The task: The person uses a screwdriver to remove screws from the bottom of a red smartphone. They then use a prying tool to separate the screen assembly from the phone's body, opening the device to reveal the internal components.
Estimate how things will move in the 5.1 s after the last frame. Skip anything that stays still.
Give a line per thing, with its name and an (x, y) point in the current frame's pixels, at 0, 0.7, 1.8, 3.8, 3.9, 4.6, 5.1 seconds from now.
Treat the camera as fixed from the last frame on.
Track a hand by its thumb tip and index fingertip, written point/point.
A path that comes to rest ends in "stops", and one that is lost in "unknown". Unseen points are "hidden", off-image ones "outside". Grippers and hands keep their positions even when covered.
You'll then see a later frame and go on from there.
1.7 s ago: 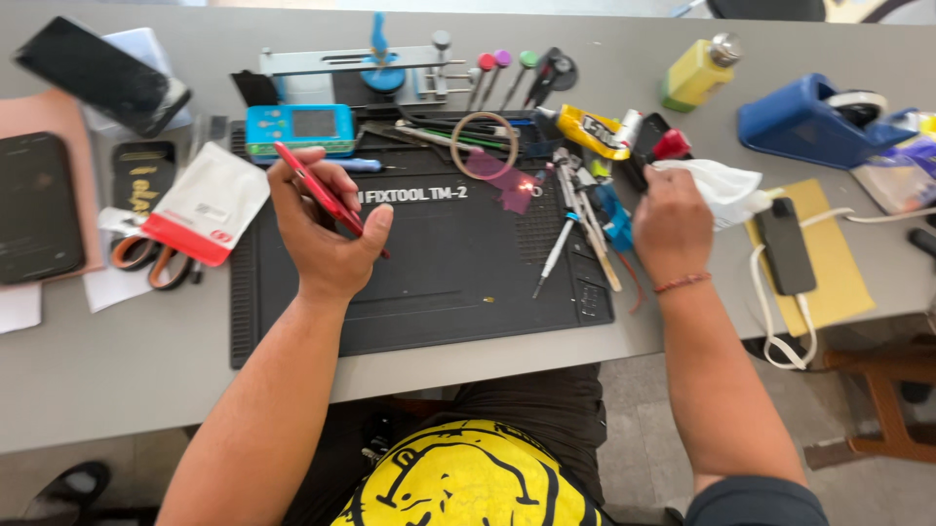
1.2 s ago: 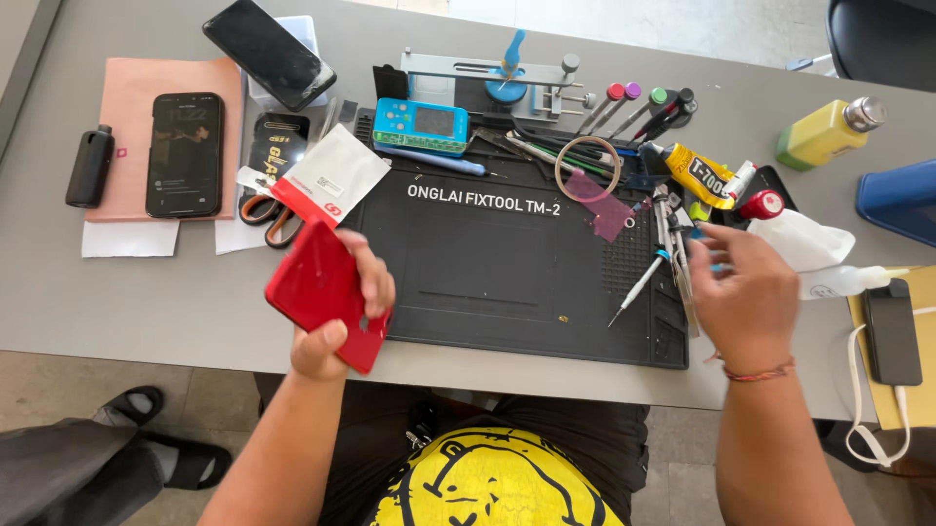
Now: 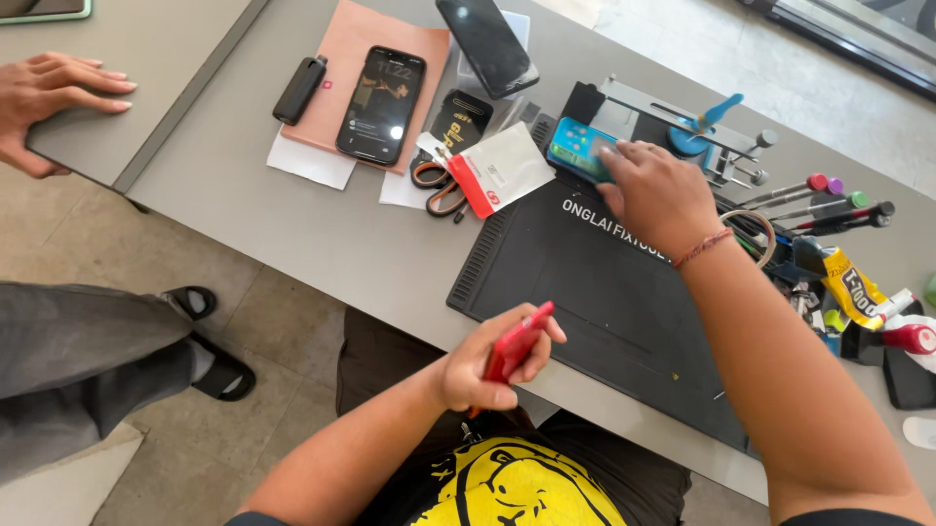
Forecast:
red smartphone: (515, 348) (510, 350) (489, 338) (527, 246) (608, 262) (634, 255) (633, 247)
white and red packet: (500, 169) (496, 162) (458, 130) stops
left hand: (515, 411)/(560, 335) (515, 408)/(556, 333) (477, 363)/(536, 300) (542, 249)/(543, 232) (613, 254)/(632, 225) (639, 259)/(655, 227) (637, 256)/(649, 222)
right hand: (608, 189)/(603, 156) (479, 209)/(498, 191) (615, 293)/(621, 265) (645, 467)/(652, 460) (629, 469)/(646, 466) (671, 489)/(672, 482) (807, 411)/(831, 407)

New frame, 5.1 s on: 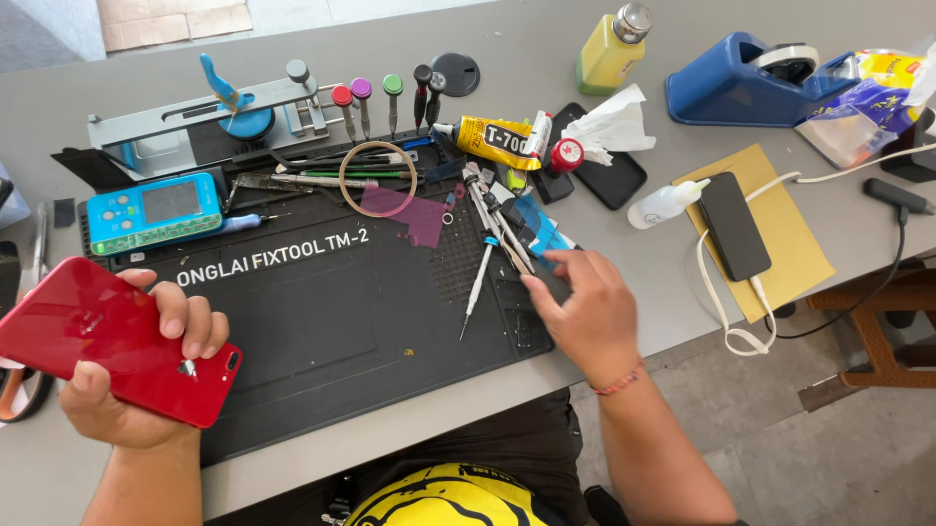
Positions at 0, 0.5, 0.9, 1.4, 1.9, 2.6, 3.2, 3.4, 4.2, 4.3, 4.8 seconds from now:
red smartphone: (117, 343) (142, 322) (143, 324) (147, 331) (111, 332) (178, 335) (172, 325) (170, 325) (183, 328) (181, 327) (175, 326)
metal tweezers: (512, 248) (519, 268) (571, 253) (606, 235) (585, 236) stops
white screwdriver with blue collar: (477, 285) (455, 272) stops
thin tape ring: (377, 178) (377, 178) (377, 178) (377, 178) (377, 178) (377, 178) (377, 178) (377, 178) (381, 224) stops
purple plastic film: (408, 213) (408, 213) (408, 213) (408, 213) (408, 213) (408, 213) (408, 213) (408, 213) (400, 236) stops
long flat black strip: hidden hidden hidden hidden hidden hidden hidden hidden (298, 171) (297, 172) (278, 173)
left hand: (96, 367)/(149, 284) (107, 349)/(159, 272) (100, 350)/(155, 273) (101, 358)/(150, 276) (98, 364)/(145, 280) (235, 372)/(209, 278) (231, 368)/(205, 275) (230, 368)/(205, 275) (243, 371)/(215, 279) (241, 372)/(214, 280) (234, 373)/(209, 278)
right hand: (529, 280)/(546, 261) (535, 273)/(534, 276) (565, 259)/(565, 257) (596, 243)/(606, 219) (559, 260)/(561, 244) (439, 214)/(434, 193) (460, 175)/(458, 170) (457, 171)/(453, 162) (383, 198)/(375, 187) (381, 197)/(374, 192) (370, 200)/(349, 197)

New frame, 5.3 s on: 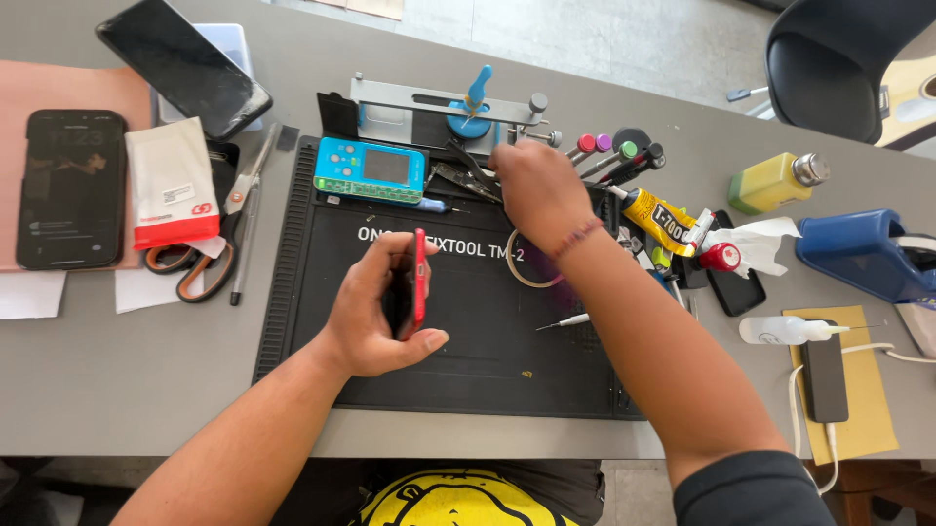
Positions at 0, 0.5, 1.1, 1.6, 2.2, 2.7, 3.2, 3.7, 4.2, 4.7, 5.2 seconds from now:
red smartphone: (409, 285) (415, 289) (422, 284) (415, 268) (408, 293) (422, 290) (447, 319) (437, 307) (501, 347) (496, 354) (502, 357)
green-handled flat pry tool: hidden hidden hidden (512, 375) (532, 385) (513, 421) (504, 437) (512, 430) (630, 437) (552, 460) (552, 467)
left hand: (446, 338)/(432, 249) (447, 339)/(429, 251) (449, 337)/(431, 255) (462, 336)/(408, 237) (453, 344)/(408, 265) (469, 349)/(418, 254) (489, 356)/(436, 280) (480, 341)/(426, 267) (518, 365)/(482, 297) (525, 379)/(477, 316) (525, 380)/(483, 324)
right hand: (506, 173)/(504, 172) (483, 171)/(474, 171) (501, 140)/(506, 142) (538, 351)/(535, 354) (546, 359)/(545, 355) (493, 389)/(497, 389) (494, 401)/(492, 401) (507, 401)/(504, 396) (592, 381)/(598, 377) (544, 389)/(528, 400) (540, 394)/(527, 406)

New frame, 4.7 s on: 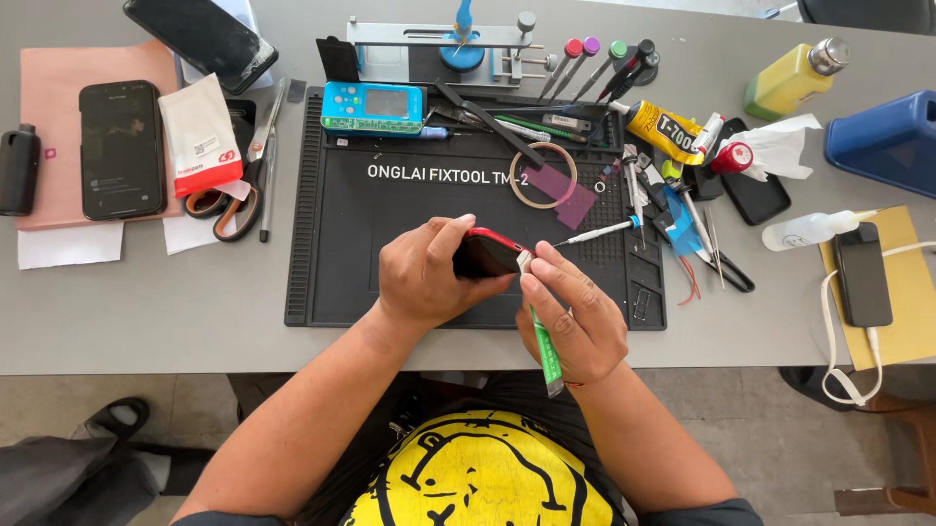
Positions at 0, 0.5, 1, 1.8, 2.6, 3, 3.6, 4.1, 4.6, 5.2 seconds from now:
red smartphone: (490, 253) (496, 254) (495, 254) (494, 249) (476, 252) (481, 251) (464, 243) (465, 255) stops
green-handled flat pry tool: (543, 333) (543, 340) (549, 339) (580, 290) (567, 249) (569, 289) (544, 300) (546, 293) (560, 318) (617, 276)
left hand: (522, 277)/(467, 215) (522, 277)/(472, 220) (521, 270)/(474, 226) (522, 268)/(471, 217) (516, 265)/(479, 255) (522, 264)/(485, 251) (494, 260)/(471, 257) (493, 268)/(468, 263) (502, 279)/(468, 263) (495, 265)/(467, 257)
right hand: (532, 271)/(516, 279) (530, 277)/(516, 284) (530, 279)/(518, 278) (543, 259)/(533, 250) (521, 248)/(505, 241) (524, 258)/(509, 249) (507, 267)/(508, 258) (514, 268)/(507, 258) (512, 286)/(511, 280) (561, 247)/(547, 243)

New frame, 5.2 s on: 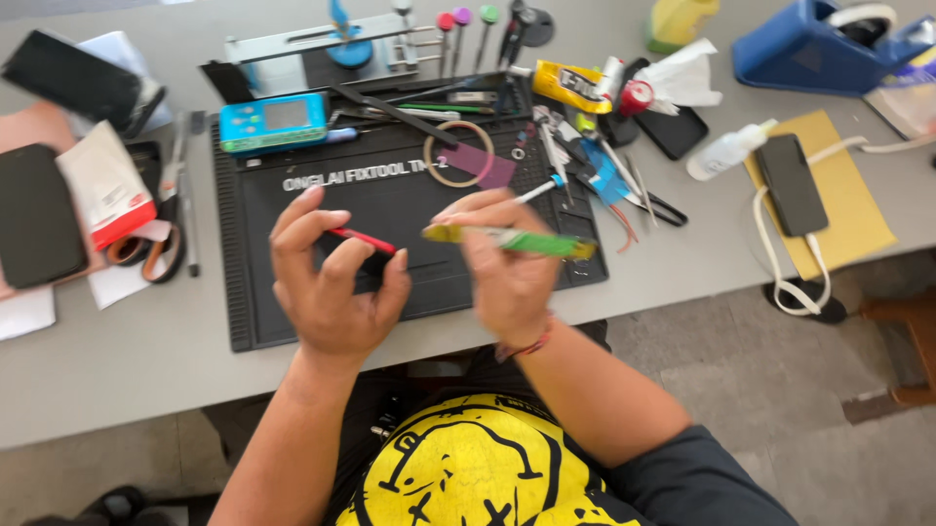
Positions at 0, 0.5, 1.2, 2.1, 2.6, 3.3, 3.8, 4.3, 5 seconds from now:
red smartphone: (363, 248) (338, 252) (343, 243) (342, 245) (373, 241) (366, 212) (351, 223) (366, 216) (360, 215)
green-handled flat pry tool: (515, 240) (459, 173) stops
left hand: (396, 252)/(366, 250) (376, 247)/(365, 252) (372, 243)/(357, 239) (378, 242)/(355, 252) (364, 239)/(354, 193) (399, 252)/(342, 199) (395, 258)/(350, 213) (395, 257)/(384, 233) (379, 253)/(372, 231)
right hand: (459, 222)/(445, 222) (473, 189)/(479, 148) (388, 240)/(383, 237) (404, 272)/(411, 276) (357, 309)/(382, 205) (400, 274)/(363, 192) (422, 228)/(407, 185) (404, 244)/(405, 234) (403, 254)/(406, 258)

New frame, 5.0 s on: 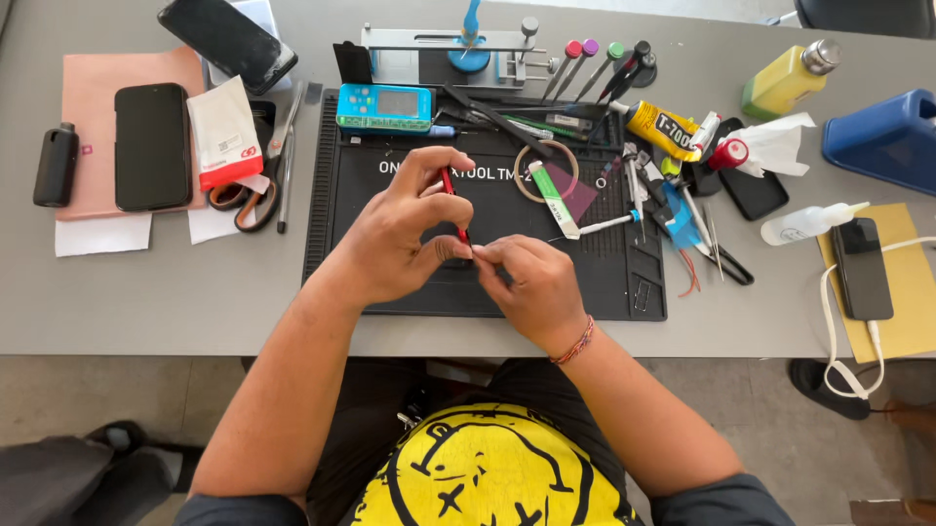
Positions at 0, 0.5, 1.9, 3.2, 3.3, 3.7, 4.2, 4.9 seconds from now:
red smartphone: (455, 212) (454, 211) (473, 213) (465, 200) (467, 202) (469, 205) (469, 208) (471, 189)
left hand: (471, 250)/(468, 228) (474, 247)/(459, 221) (488, 264)/(466, 143) (474, 231)/(451, 127) (477, 238)/(453, 128) (476, 244)/(451, 132) (468, 243)/(451, 127) (419, 203)/(428, 144)
right hand: (479, 256)/(481, 260) (481, 267)/(484, 269) (466, 281)/(487, 193) (491, 253)/(493, 189) (486, 259)/(491, 190) (484, 270)/(492, 189) (495, 269)/(493, 189) (535, 254)/(515, 186)

